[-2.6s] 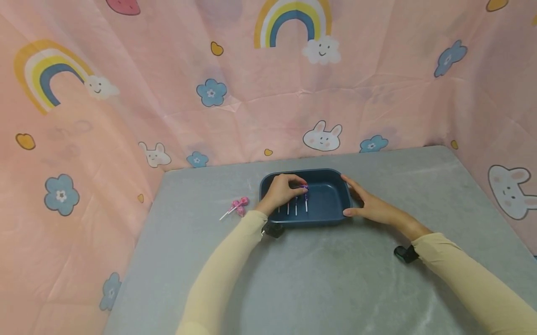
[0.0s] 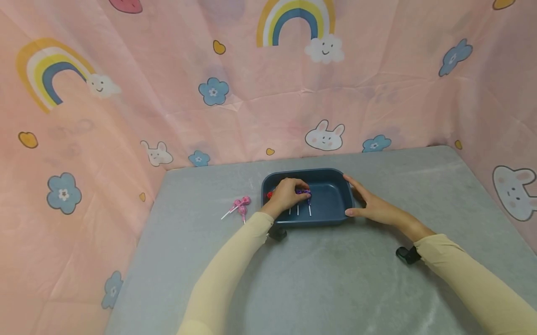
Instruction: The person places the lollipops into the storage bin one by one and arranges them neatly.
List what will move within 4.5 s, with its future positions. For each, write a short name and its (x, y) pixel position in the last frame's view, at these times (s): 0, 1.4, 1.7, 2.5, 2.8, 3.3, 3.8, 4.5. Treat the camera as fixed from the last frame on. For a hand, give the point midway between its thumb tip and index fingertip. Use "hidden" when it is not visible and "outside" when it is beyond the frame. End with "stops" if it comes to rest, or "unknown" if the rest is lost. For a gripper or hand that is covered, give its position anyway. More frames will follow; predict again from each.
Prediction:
left hand: (317, 191) (312, 178) (300, 172) (263, 181) (253, 188) (246, 197) (246, 201) (247, 202)

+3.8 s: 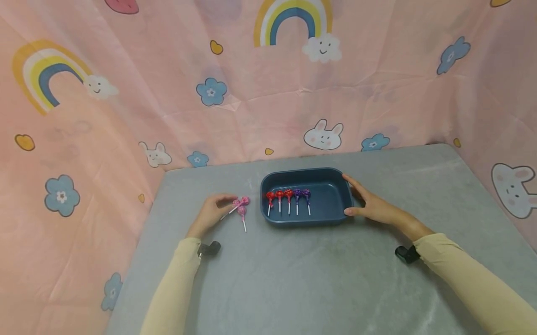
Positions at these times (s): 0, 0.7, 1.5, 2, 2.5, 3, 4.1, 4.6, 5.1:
pink lollipop: (233, 206) (234, 205) (232, 193) (237, 189) (247, 183) (258, 180) (275, 180) (283, 180) (292, 182)
left hand: (245, 202) (246, 202) (245, 188) (251, 184) (261, 179) (272, 176) (289, 175) (297, 175) (305, 177)

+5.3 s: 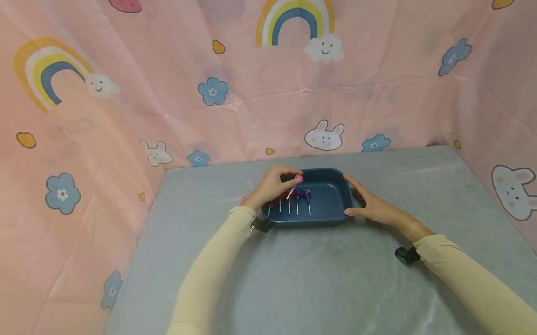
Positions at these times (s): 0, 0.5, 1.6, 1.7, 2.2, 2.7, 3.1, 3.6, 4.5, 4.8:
pink lollipop: (297, 182) (304, 185) (315, 190) (316, 190) (318, 191) stops
left hand: (309, 177) (315, 179) (324, 184) (324, 184) (325, 185) stops

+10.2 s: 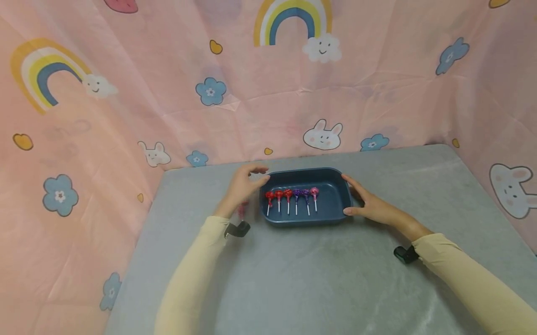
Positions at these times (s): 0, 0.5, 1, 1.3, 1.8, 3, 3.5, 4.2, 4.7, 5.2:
pink lollipop: (242, 202) (242, 202) (242, 202) (242, 202) (243, 202) (245, 191) (254, 186) (273, 184) (287, 184) (302, 183)
left hand: (277, 173) (257, 182) (254, 193) (254, 196) (255, 198) (259, 188) (268, 183) (286, 180) (298, 179) (313, 178)

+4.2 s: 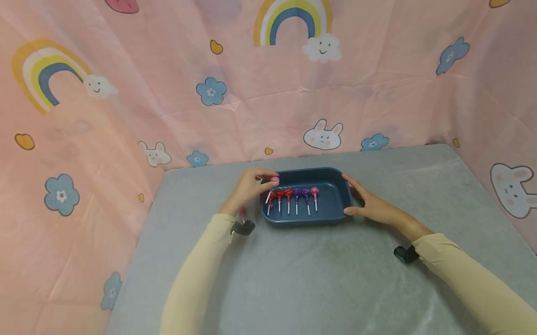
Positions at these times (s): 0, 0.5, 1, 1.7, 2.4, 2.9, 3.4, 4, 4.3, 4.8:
pink lollipop: (274, 184) (287, 183) (303, 183) (317, 183) (323, 187) (324, 188) stops
left hand: (286, 180) (299, 179) (314, 178) (327, 178) (333, 182) (334, 183) (334, 185) stops

